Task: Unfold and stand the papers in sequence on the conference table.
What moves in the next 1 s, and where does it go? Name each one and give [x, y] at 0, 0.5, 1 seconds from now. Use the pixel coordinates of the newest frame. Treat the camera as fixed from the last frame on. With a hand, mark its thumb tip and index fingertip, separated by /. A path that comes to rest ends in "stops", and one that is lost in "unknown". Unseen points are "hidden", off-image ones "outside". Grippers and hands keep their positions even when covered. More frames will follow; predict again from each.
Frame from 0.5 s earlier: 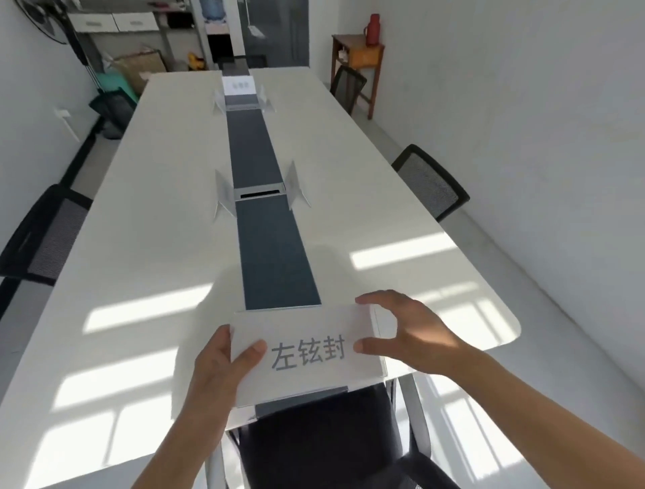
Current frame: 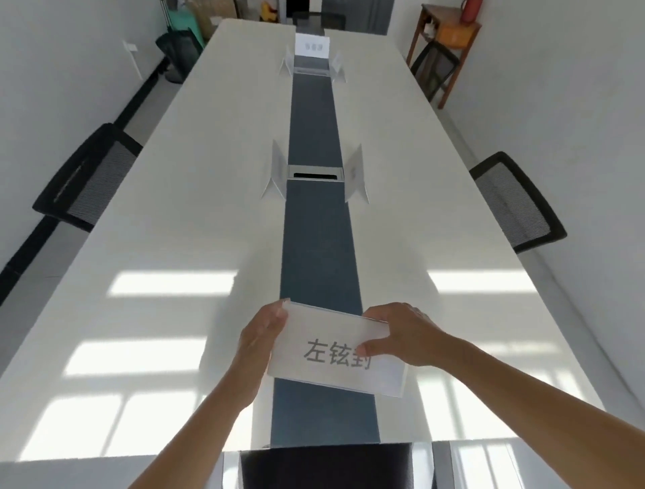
white folded paper name card: [338, 350] [333, 255] [314, 230]
left hand: [290, 311]/[296, 308] [267, 346]/[246, 331] [266, 343]/[245, 334]
right hand: [353, 353]/[357, 335] [341, 253]/[349, 239] [327, 232]/[330, 206]

